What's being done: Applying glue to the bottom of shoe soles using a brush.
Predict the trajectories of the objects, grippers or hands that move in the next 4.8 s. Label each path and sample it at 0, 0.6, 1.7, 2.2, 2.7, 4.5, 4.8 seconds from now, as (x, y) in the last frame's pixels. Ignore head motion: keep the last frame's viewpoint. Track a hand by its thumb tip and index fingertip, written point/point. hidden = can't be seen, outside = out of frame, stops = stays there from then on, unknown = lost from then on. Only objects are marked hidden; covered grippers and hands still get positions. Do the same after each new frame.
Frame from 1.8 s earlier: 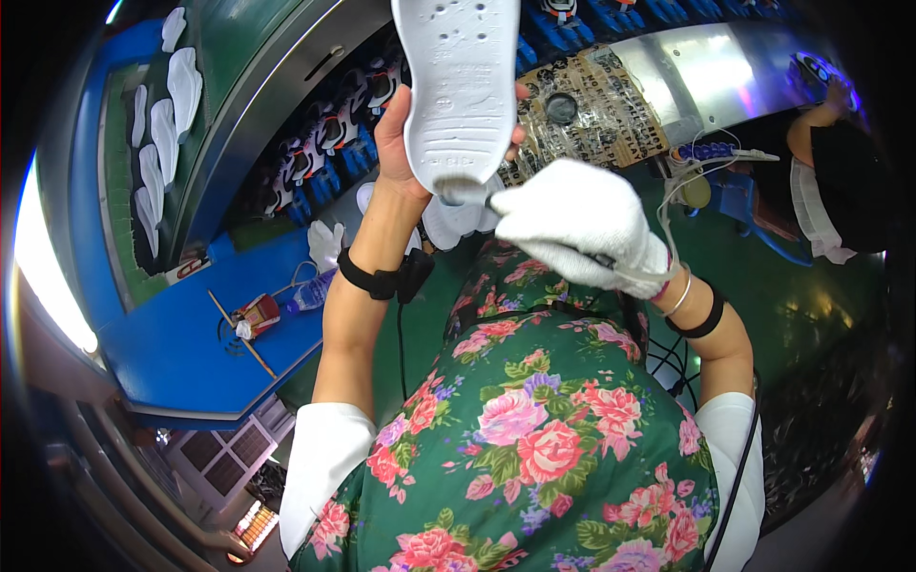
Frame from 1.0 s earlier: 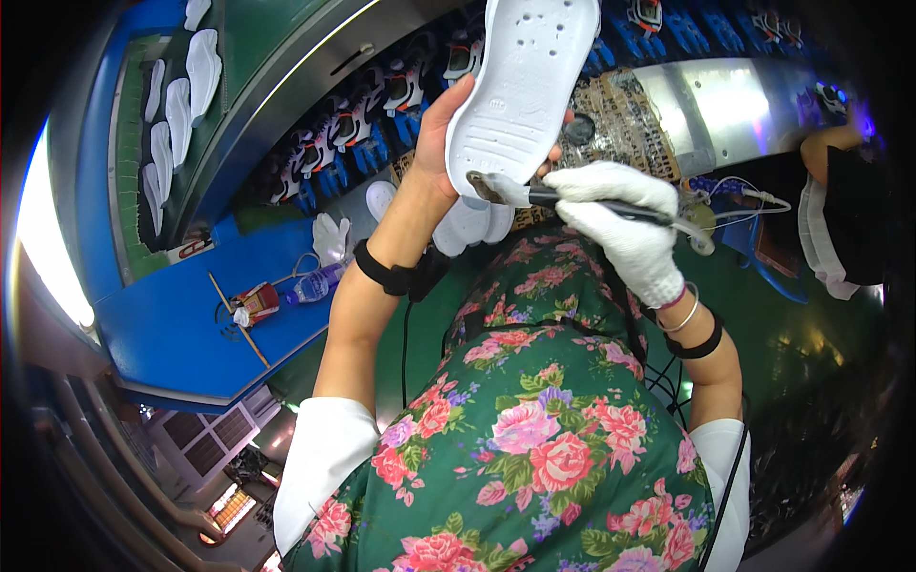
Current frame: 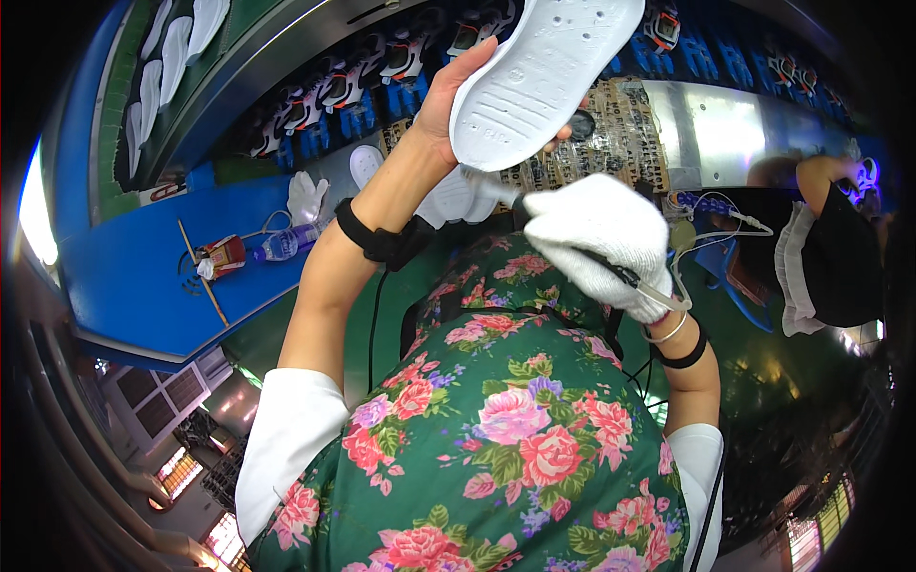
glue brush: (551, 222) (623, 166) (608, 168) (578, 165) (582, 159) (641, 177) (607, 120)
white shoe sole: (544, 69) (528, 64) (318, 20) outside outside outside outside
white shoe sole: hidden hidden hidden hidden hidden outside (405, 74)
left hand: (471, 32)/(564, 52) (467, 22)/(547, 35) (221, 32)/outside (220, 32)/(252, 8) outside outside (429, 102)/(447, 87)
right hand: (543, 238)/(540, 225) (657, 179)/(651, 148) (631, 182)/(648, 171) (605, 171)/(612, 158) (604, 163)/(606, 148) (664, 186)/(667, 170) (638, 130)/(637, 100)

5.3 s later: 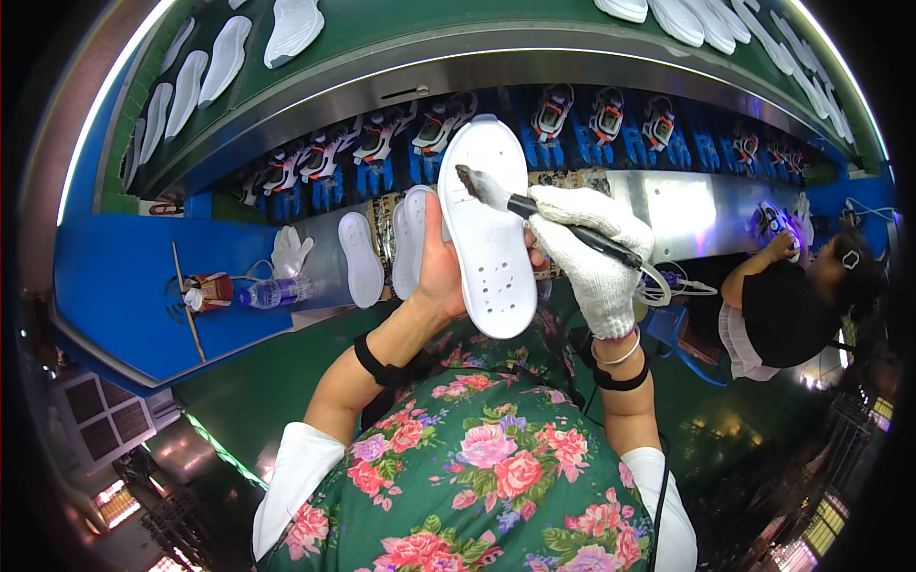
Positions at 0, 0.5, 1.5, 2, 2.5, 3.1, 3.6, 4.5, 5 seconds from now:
glue brush: (537, 213) (496, 229) (478, 237) (488, 265) (481, 272) (488, 277) (563, 241) (574, 187) (532, 217)
white shoe sole: (488, 229) (489, 201) (471, 203) (461, 193) (473, 178) (507, 201) (503, 232) (529, 231) (515, 209)
left hand: (415, 194)/(524, 201) (430, 196)/(512, 185) (395, 182)/(488, 178) (377, 175)/(481, 214) (377, 146)/(478, 148) (433, 132)/(525, 181) (475, 202)/(510, 200) (471, 210)/(539, 212) (463, 199)/(534, 200)
right hand: (539, 226)/(543, 199) (512, 249)/(499, 219) (495, 276)/(484, 258) (489, 290)/(490, 276) (487, 308)/(482, 297) (497, 318)/(488, 307) (556, 249)/(557, 228) (571, 249)/(578, 214) (534, 271)/(530, 248)

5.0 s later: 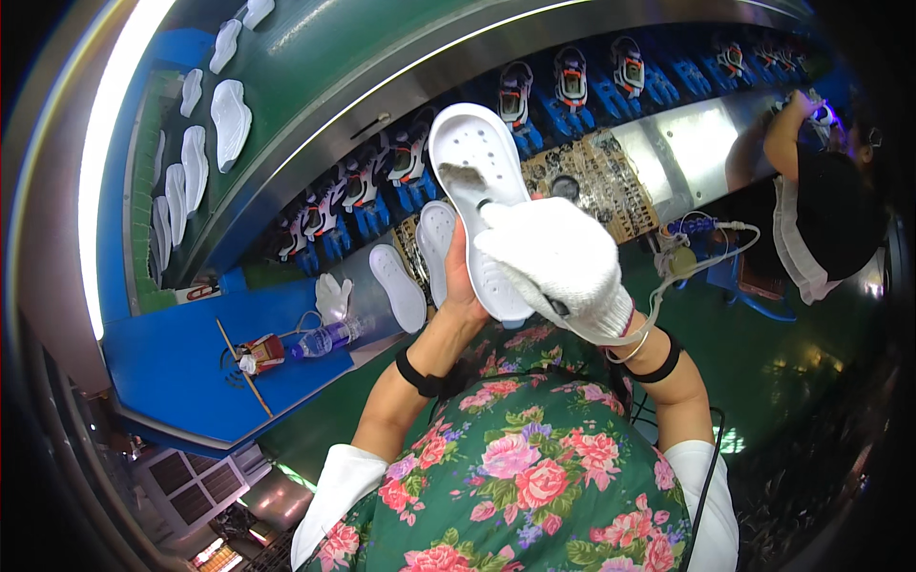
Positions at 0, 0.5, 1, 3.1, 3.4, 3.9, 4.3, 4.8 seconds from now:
glue brush: (490, 212) (492, 245) (485, 239) (545, 135) (510, 298) (568, 217) (601, 214) (658, 219)
white shoe sole: (479, 207) (450, 184) (442, 171) (475, 200) (434, 185) (262, 112) (253, 87) (253, 87)
left hand: (443, 212)/(514, 188) (403, 192)/(481, 153) (391, 173)/(485, 144) (443, 173)/(510, 166) (406, 174)/(471, 152) (230, 133)/(279, 82) (411, 12)/outside outside
right hand: (512, 263)/(494, 242) (511, 271)/(502, 249) (508, 276)/(495, 260) (545, 150)/(541, 130) (527, 304)/(521, 291) (591, 218)/(587, 204) (621, 216)/(618, 202) (673, 224)/(671, 211)

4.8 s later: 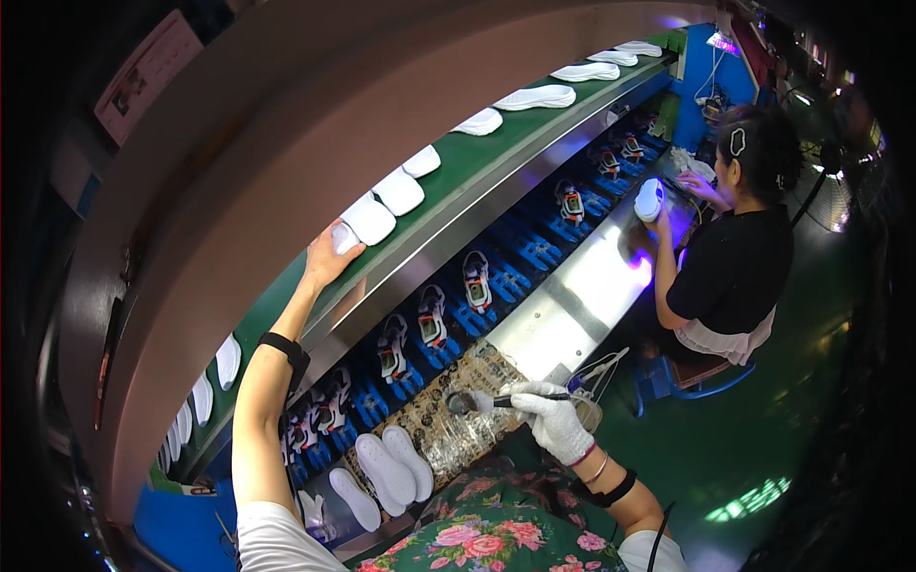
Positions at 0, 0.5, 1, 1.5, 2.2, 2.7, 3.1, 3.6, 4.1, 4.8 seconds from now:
glue brush: (504, 402) (528, 387) (520, 387) (478, 397) (402, 412) (371, 413) (372, 442) (383, 430) (382, 471) (393, 490)
white shoe sole: (343, 236) (433, 163) (431, 170) (317, 317) (394, 438) (383, 427) (378, 425) (374, 433) (357, 420) (362, 416)
left hand: (360, 248)/(338, 218) (449, 184)/(429, 154) (438, 194)/(419, 191) (316, 351)/(306, 317) (356, 428)/(412, 412) (351, 427)/(399, 397) (349, 429)/(391, 402) (335, 430)/(383, 402) (323, 424)/(390, 419) (321, 402)/(380, 385)
right hand: (518, 400)/(514, 391) (541, 386)/(538, 378) (531, 386)/(525, 380) (489, 396)/(482, 388) (407, 419)/(401, 405) (385, 436)/(365, 423) (386, 449)/(368, 438) (397, 450)/(382, 441) (400, 481)/(382, 473) (413, 497)/(396, 490)

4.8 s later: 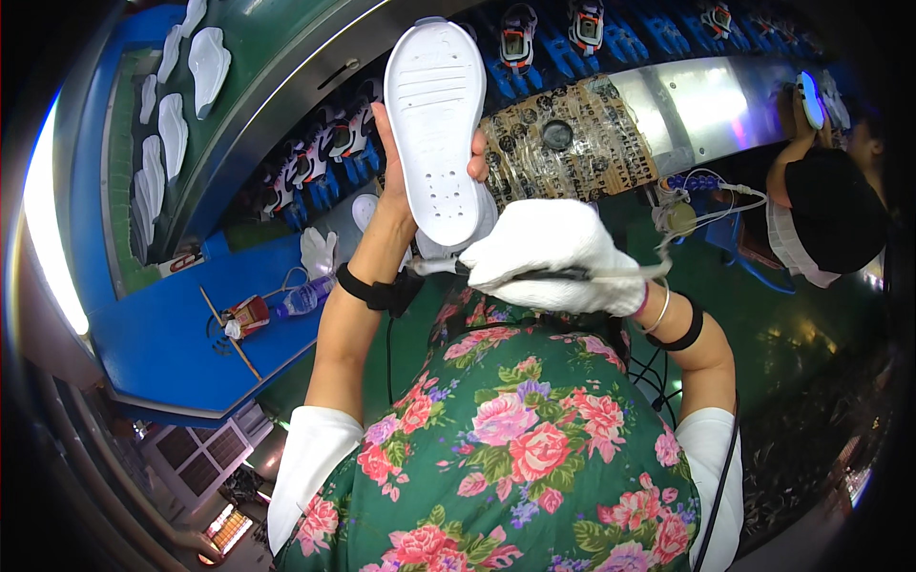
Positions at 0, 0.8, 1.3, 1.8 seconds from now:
glue brush: (472, 267) (529, 145) (526, 179) (531, 86)
white shoe sole: (437, 132) (475, 138) (477, 154) (500, 150)
left hand: (358, 108)/(467, 90) (443, 117)/(491, 102) (404, 149)/(462, 123) (442, 148)/(522, 130)
right hand: (498, 282)/(480, 271) (540, 155)/(534, 137) (535, 198)/(529, 177) (540, 165)/(533, 114)

